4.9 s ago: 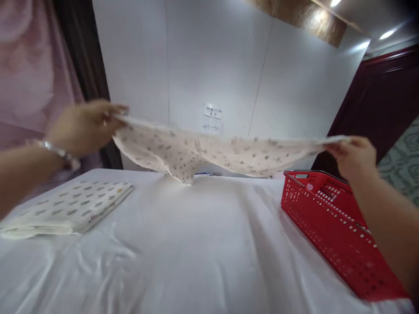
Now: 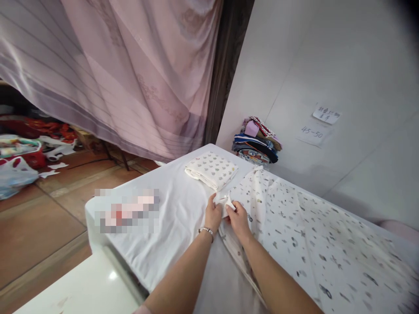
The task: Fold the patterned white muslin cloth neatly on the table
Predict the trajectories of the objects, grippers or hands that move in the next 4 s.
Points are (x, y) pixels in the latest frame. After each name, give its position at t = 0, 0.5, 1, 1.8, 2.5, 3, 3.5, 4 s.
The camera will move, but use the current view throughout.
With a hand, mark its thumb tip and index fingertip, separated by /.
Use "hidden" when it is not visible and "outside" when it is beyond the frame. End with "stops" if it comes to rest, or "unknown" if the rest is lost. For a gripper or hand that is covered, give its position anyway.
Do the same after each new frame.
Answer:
left hand: (220, 205)/(216, 194) (222, 202)/(221, 191) (224, 201)/(218, 195) (226, 202)/(225, 196) (226, 203)/(225, 195) stops
right hand: (227, 205)/(228, 208) (226, 210)/(228, 208) (226, 206)/(227, 206) (232, 213)/(228, 202) (233, 205)/(230, 203) (234, 208)/(233, 215) (234, 203)/(231, 204) (229, 200)/(230, 200)

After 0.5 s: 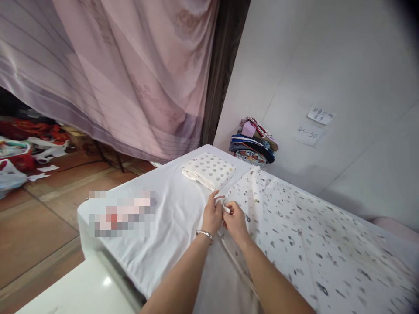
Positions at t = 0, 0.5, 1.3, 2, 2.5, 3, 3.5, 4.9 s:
white muslin cloth with small dark prints: (302, 235) (303, 235) (305, 234) (304, 235) (305, 235) (304, 234) (303, 231) (313, 217)
left hand: (220, 203)/(219, 192) (222, 202)/(216, 196) (224, 203)/(223, 197) (224, 204)/(222, 196) (224, 203)/(223, 196) (226, 203)/(224, 195) (222, 205)/(222, 194) (237, 238)/(248, 229)
right hand: (224, 211)/(226, 209) (223, 207)/(225, 207) (230, 214)/(226, 203) (231, 205)/(228, 204) (232, 208)/(231, 216) (232, 204)/(229, 205) (227, 201)/(228, 201) (251, 172)/(251, 174)

